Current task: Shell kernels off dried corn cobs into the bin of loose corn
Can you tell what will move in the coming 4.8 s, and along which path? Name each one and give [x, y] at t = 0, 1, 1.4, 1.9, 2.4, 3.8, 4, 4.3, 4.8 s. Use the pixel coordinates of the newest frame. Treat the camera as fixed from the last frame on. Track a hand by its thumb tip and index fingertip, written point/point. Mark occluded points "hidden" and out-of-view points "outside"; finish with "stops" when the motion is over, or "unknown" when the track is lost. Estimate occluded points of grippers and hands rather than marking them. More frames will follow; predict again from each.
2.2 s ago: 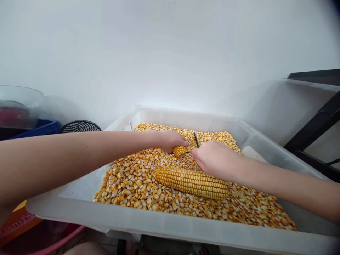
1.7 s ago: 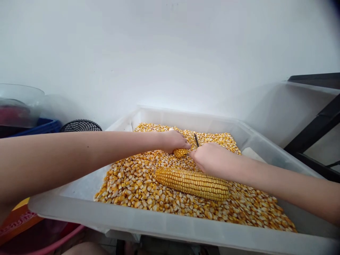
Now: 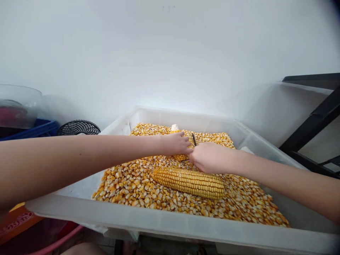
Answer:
left hand: [179, 151]/[185, 154] [171, 141]/[173, 136] [195, 134]/[193, 139] [196, 130]/[191, 138] [193, 127]/[187, 136] [184, 128]/[180, 135] [184, 129]/[180, 136] [185, 129]/[180, 137] [189, 132]/[183, 138]
right hand: [198, 162]/[200, 165] [196, 148]/[203, 154] [197, 150]/[208, 158] [196, 147]/[202, 153] [196, 149]/[202, 155] [198, 153]/[192, 151] [195, 151]/[195, 158] [197, 156]/[191, 152] [196, 154]/[201, 162]

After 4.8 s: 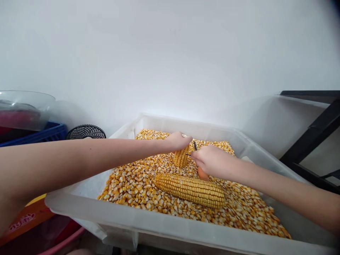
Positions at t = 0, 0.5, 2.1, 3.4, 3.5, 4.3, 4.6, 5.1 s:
dried corn cob with white stub: [181, 154] [184, 163] [181, 154] stops
thin metal pick: [189, 154] [193, 168] hidden [190, 156] stops
left hand: [190, 139]/[184, 145] [200, 153]/[199, 157] [190, 140]/[188, 146] [195, 141]/[190, 147] [192, 140]/[189, 147] [187, 138]/[184, 144] stops
right hand: [197, 162]/[201, 169] [205, 170]/[208, 177] unknown

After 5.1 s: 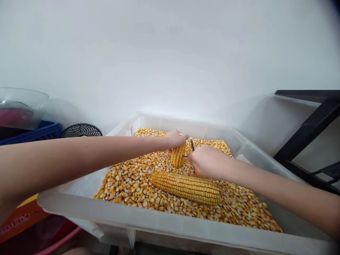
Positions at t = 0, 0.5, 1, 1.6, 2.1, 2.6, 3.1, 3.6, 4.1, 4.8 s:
left hand: [187, 138]/[182, 145] [191, 141]/[186, 147] [189, 140]/[185, 146] [185, 138]/[183, 144] [182, 137]/[180, 142] [184, 137]/[180, 143] [193, 142]/[189, 148] [190, 140]/[186, 146] [185, 138]/[182, 143] [196, 145]/[190, 151]
right hand: [197, 164]/[197, 166] [198, 164]/[200, 168] [195, 159]/[202, 167] [193, 153]/[201, 161] [192, 158]/[194, 163] [191, 160]/[193, 164] [196, 163]/[202, 170] [195, 156]/[202, 163] [193, 157]/[198, 164] [195, 160]/[198, 168]

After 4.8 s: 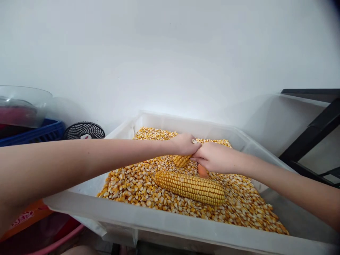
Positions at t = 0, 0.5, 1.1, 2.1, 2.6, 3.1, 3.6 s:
dried corn cob with white stub: [183, 158] [180, 152] [182, 155] [182, 154] [177, 151] stops
thin metal pick: [190, 159] [190, 149] [191, 156] [190, 153] [183, 147] [184, 148] [186, 150]
left hand: [199, 144]/[193, 150] [189, 137]/[185, 142] [197, 144]/[191, 150] [196, 142]/[191, 149] [184, 137]/[182, 142] [183, 137]/[182, 142] [187, 136]/[182, 144]
right hand: [199, 160]/[202, 168] [195, 151]/[200, 158] [196, 158]/[202, 166] [204, 162]/[203, 164] [195, 158]/[189, 153] [196, 158]/[194, 157] [201, 162]/[195, 157]

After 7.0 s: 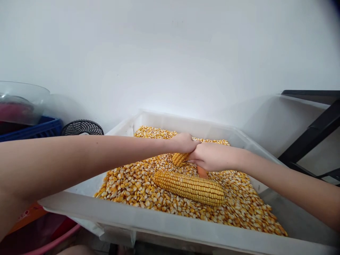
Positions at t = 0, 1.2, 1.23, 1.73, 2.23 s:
thin metal pick: [186, 161] [188, 158] [188, 157] [187, 154] [183, 153]
right hand: [198, 164]/[204, 172] [196, 159]/[202, 166] [196, 159]/[203, 166] [194, 158]/[199, 164] [192, 160]/[192, 163]

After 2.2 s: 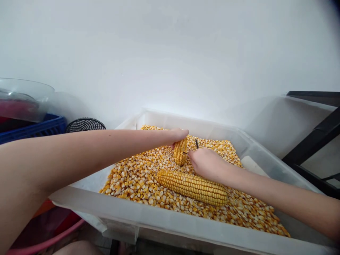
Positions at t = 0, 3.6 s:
right hand: [195, 160]/[194, 163] [197, 159]/[202, 166]

